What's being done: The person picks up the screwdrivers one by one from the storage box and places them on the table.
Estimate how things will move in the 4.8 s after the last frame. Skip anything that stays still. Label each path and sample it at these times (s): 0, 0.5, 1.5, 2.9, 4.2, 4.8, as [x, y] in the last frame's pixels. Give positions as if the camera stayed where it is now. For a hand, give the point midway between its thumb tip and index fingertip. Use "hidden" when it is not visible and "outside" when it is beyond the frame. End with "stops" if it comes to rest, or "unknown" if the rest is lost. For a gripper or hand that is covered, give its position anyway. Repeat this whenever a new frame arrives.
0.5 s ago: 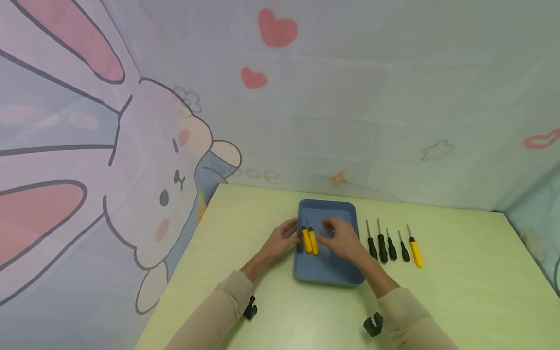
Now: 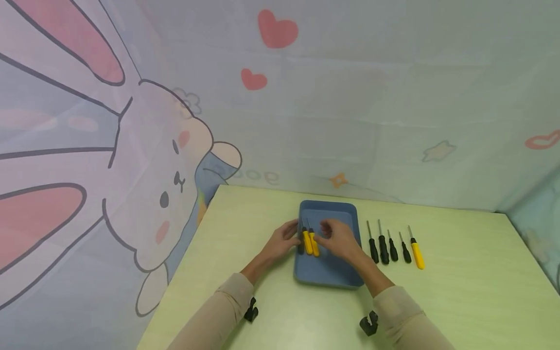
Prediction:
yellow-handled screwdriver: [314, 243] [314, 243] [313, 241] [319, 239] [335, 235] [345, 235]
right hand: [313, 227] [310, 229] [309, 236] [314, 230] [328, 226] [338, 226]

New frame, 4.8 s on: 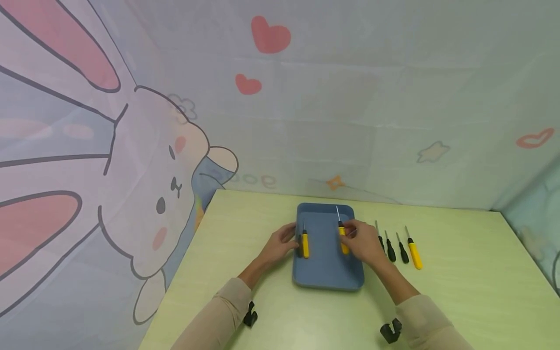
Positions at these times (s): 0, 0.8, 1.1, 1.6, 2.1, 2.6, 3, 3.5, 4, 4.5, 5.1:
yellow-handled screwdriver: [343, 236] [354, 236] [358, 235] [368, 235] [376, 235] [385, 235] [392, 234] [403, 237] [410, 236] [418, 239] [422, 244]
right hand: [336, 228] [346, 228] [351, 227] [359, 227] [368, 228] [375, 227] [382, 227] [392, 229] [400, 230] [408, 233] [413, 238]

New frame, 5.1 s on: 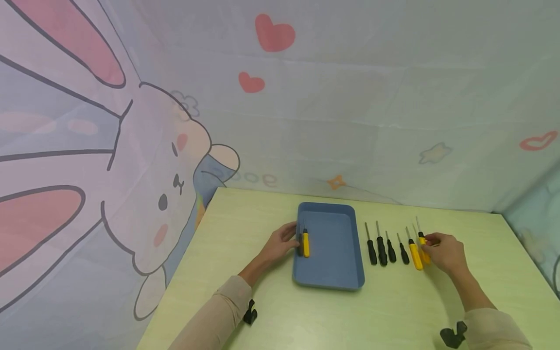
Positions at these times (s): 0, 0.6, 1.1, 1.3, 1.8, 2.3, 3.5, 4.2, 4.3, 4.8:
right hand: [413, 239] [415, 243] [416, 244] [417, 244] [415, 235] [396, 224] [364, 215] [341, 217] [339, 217] [327, 220]

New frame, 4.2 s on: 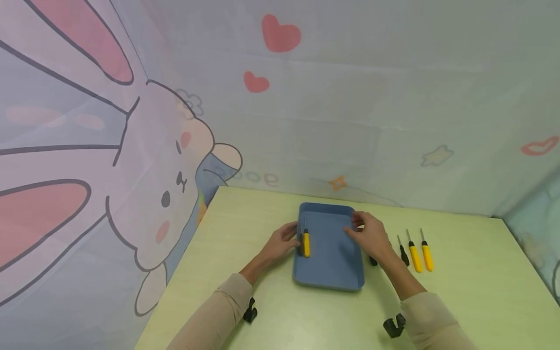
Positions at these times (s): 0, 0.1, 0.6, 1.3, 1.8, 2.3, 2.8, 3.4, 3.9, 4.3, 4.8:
yellow-handled screwdriver: [306, 242] [306, 242] [306, 242] [306, 242] [306, 242] [306, 241] [305, 238] [306, 238] [309, 237] [314, 235] [320, 234]
right hand: [342, 218] [340, 218] [328, 221] [313, 226] [307, 230] [304, 234] [302, 238] [301, 236] [305, 235] [310, 232] [316, 228]

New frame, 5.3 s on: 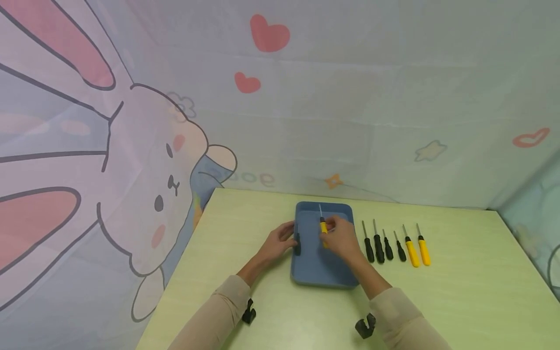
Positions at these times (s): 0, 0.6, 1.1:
yellow-handled screwdriver: [324, 230] [335, 230] [343, 230]
right hand: [319, 225] [329, 225] [337, 224]

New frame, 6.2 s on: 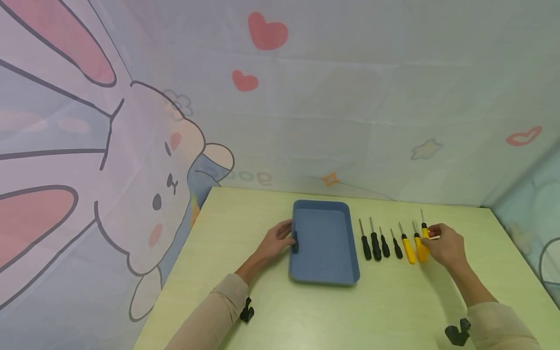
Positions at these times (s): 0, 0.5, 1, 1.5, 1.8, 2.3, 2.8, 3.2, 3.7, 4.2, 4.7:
right hand: [415, 233] [420, 238] [421, 240] [421, 241] [421, 241] [422, 239] [416, 232] [400, 223] [381, 217] [366, 218] [354, 221]

